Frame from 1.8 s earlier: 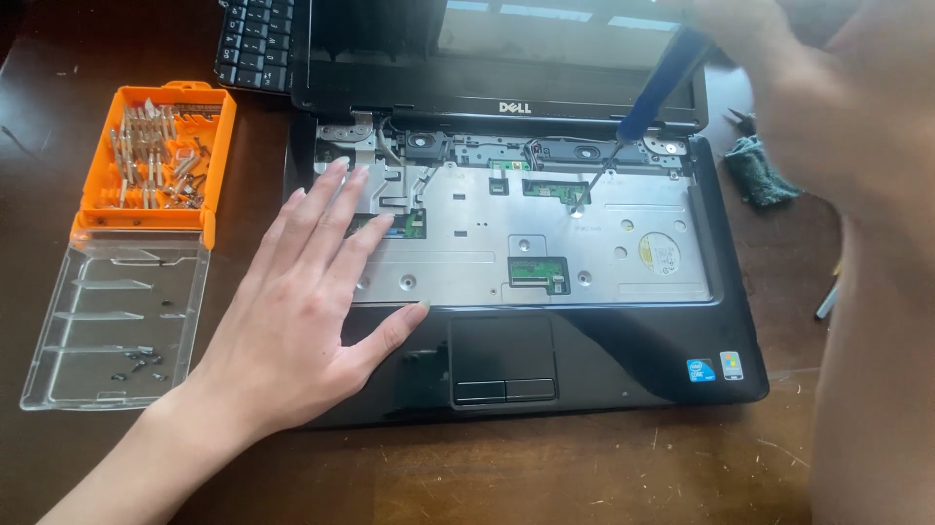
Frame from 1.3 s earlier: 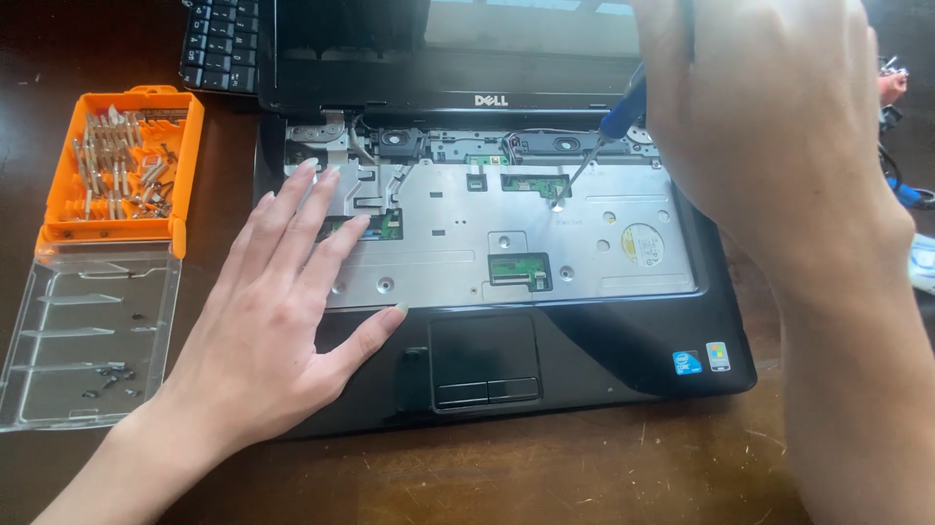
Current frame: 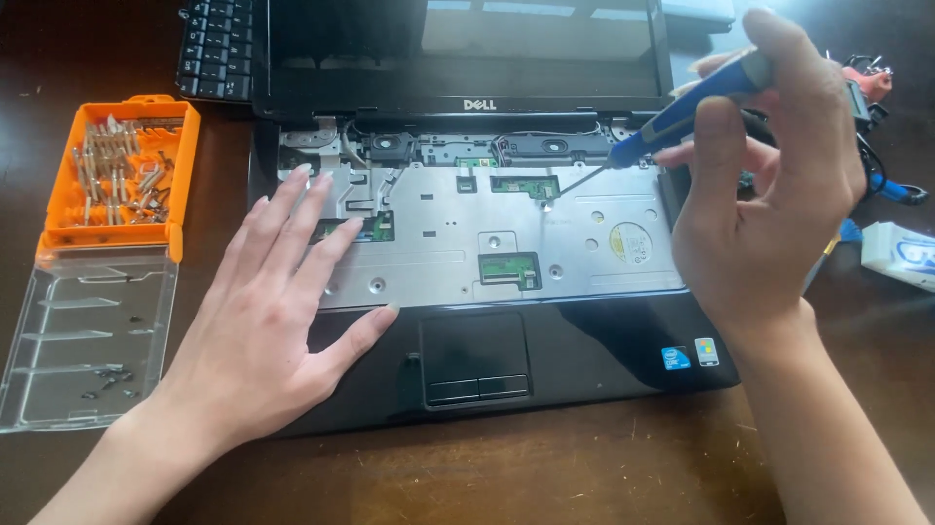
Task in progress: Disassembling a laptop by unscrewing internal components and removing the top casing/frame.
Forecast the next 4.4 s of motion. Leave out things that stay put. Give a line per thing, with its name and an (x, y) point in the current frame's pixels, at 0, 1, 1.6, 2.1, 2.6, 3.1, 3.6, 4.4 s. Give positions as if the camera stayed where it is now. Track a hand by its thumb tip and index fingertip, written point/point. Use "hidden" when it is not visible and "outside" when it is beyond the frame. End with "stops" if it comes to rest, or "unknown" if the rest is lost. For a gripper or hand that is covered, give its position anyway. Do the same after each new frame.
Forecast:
blue and gray screwdriver: (657, 131) (649, 98) (637, 88) (630, 88) (610, 87) (627, 90) (636, 98) (641, 115)
right hand: (702, 100)/(751, 41) (654, 65)/(762, 6) (621, 93)/(647, 63) (640, 85)/(607, 64) (618, 93)/(583, 54) (645, 91)/(708, 1) (622, 72)/(719, 17) (710, 43)/(720, 16)

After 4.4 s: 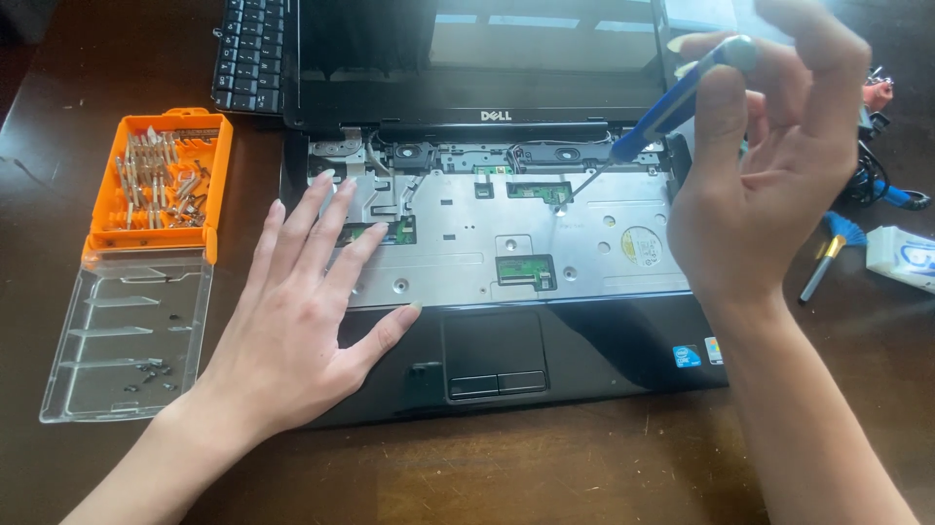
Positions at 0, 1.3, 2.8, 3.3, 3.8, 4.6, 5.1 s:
blue and gray screwdriver: (654, 122) (663, 136) (673, 135) (667, 134) (664, 146) (679, 146) (685, 146)
right hand: (719, 56)/(727, 32) (725, 82)/(742, 80) (803, 77)/(753, 18) (786, 81)/(711, 58) (790, 84)/(685, 103) (802, 94)/(737, 106) (808, 83)/(747, 92)

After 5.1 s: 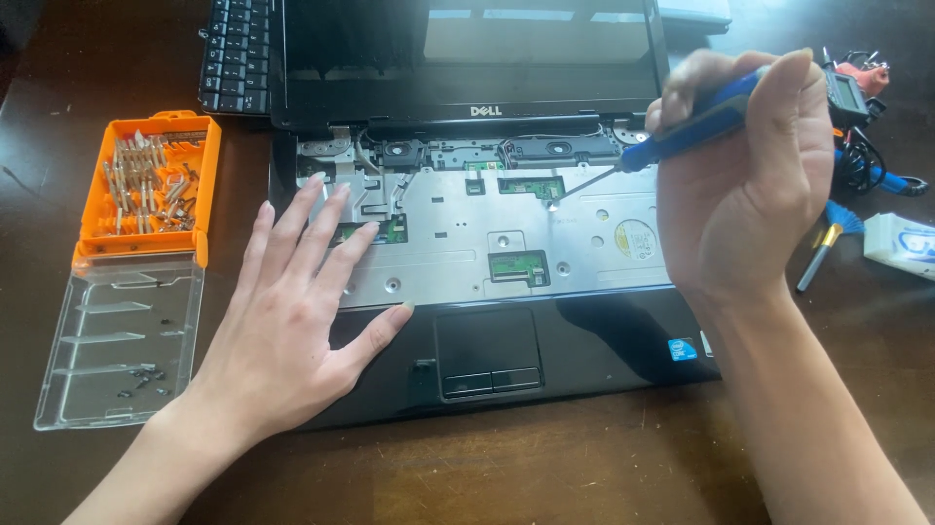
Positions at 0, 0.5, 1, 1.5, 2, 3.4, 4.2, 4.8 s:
blue and gray screwdriver: (673, 140) (653, 133) (653, 132) (657, 130) (658, 127) (738, 132) (600, 182) (423, 194)
left hand: (407, 318)/(374, 221) (408, 317)/(375, 220) (408, 318)/(375, 221) (409, 319)/(376, 221) (408, 318)/(375, 221) (408, 316)/(375, 221) (407, 316)/(374, 224) (416, 316)/(392, 237)
right hand: (795, 72)/(735, 83) (747, 85)/(715, 52) (715, 81)/(747, 62) (728, 75)/(770, 21) (747, 71)/(758, 21) (830, 67)/(818, 32) (563, 210)/(566, 209) (386, 247)/(392, 235)

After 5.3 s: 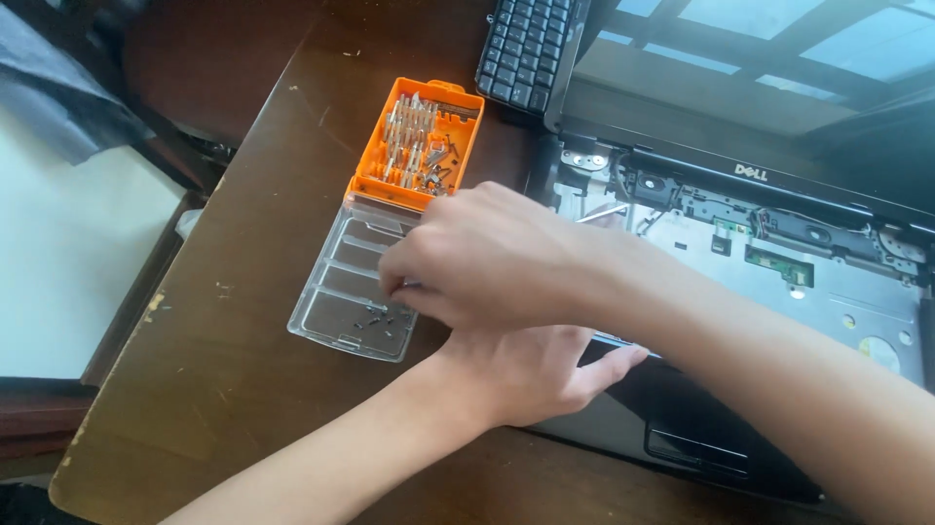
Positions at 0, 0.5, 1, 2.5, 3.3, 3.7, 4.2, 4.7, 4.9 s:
blue and gray screwdriver: (592, 219) outside outside outside outside outside outside outside outside
left hand: (638, 352)/(608, 269) (650, 337)/(624, 229) (573, 264)/(512, 189) (627, 255)/(635, 150) (621, 259)/(628, 183) stops
right hand: (410, 286)/(419, 299) (829, 329)/(860, 305) (902, 399)/(931, 419) outside outside outside outside outside outside

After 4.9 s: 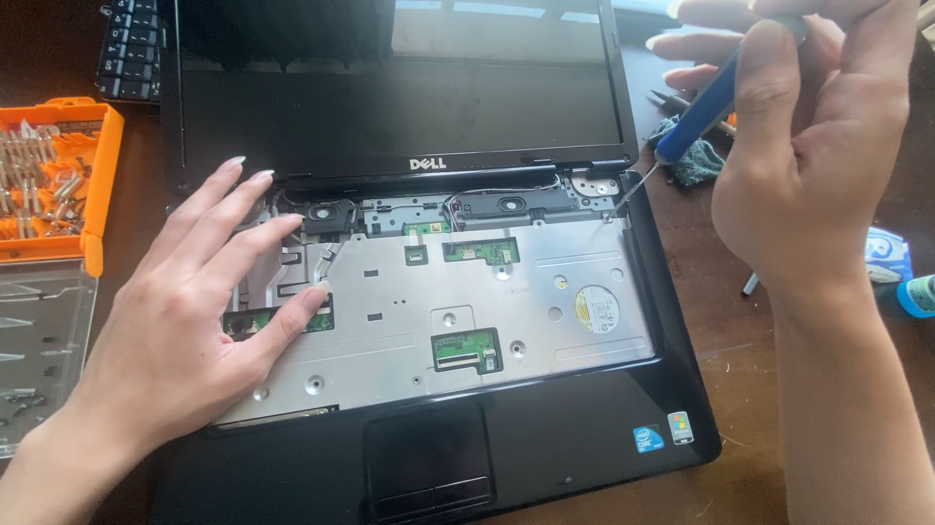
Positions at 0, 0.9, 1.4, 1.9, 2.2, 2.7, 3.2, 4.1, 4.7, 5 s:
blue and gray screwdriver: (698, 118) (720, 136) (724, 137) (724, 137) (724, 127) (720, 128) (727, 147) (734, 151) (737, 142) (738, 142)
left hand: (317, 302)/(298, 221) (315, 299)/(272, 186) (315, 301)/(261, 177) stops
right hand: (759, 17)/outside (815, 88)/(818, 42) (765, 99)/(841, 55) (769, 76)/(819, 44) (815, 67)/(838, 22) (799, 89)/(818, 21) (798, 112)/(832, 52) (824, 103)/(855, 60) (811, 113)/(838, 51) (794, 98)/(840, 64)

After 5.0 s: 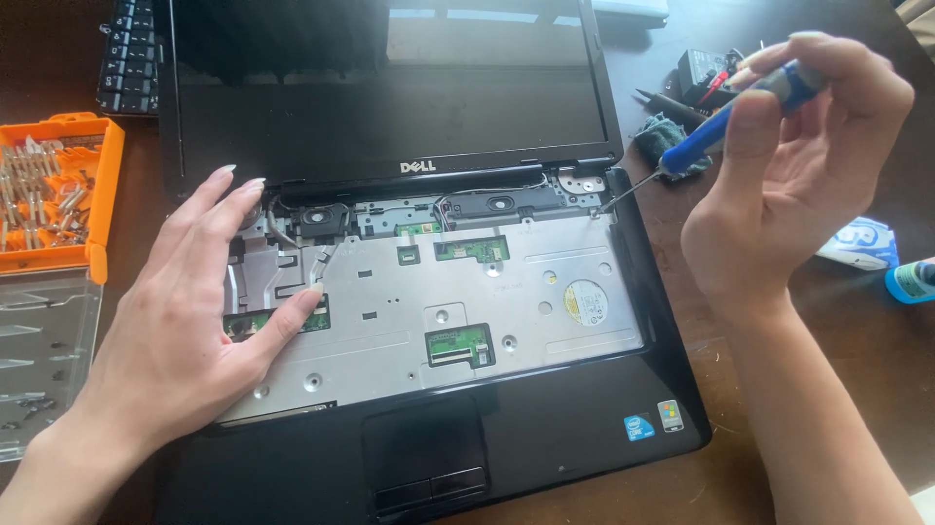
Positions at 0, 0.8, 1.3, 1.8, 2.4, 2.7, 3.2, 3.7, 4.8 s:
blue and gray screwdriver: (706, 137) (697, 144) (700, 140) (702, 131) (707, 130) (702, 124) (702, 121) (720, 133) (724, 135)
left hand: (312, 302)/(256, 186) (311, 304)/(258, 188) (312, 303)/(259, 188) (310, 304)/(257, 182) (311, 303)/(257, 182) (312, 303)/(259, 187) (311, 303)/(262, 191) (312, 304)/(274, 204) (311, 306)/(260, 192)
right hand: (754, 93)/(796, 60) (726, 114)/(797, 65) (749, 86)/(809, 40) (749, 89)/(830, 22) (754, 86)/(814, 42) (751, 85)/(803, 35) (786, 77)/(789, 30) (874, 54)/(822, 27) (892, 66)/(806, 68)

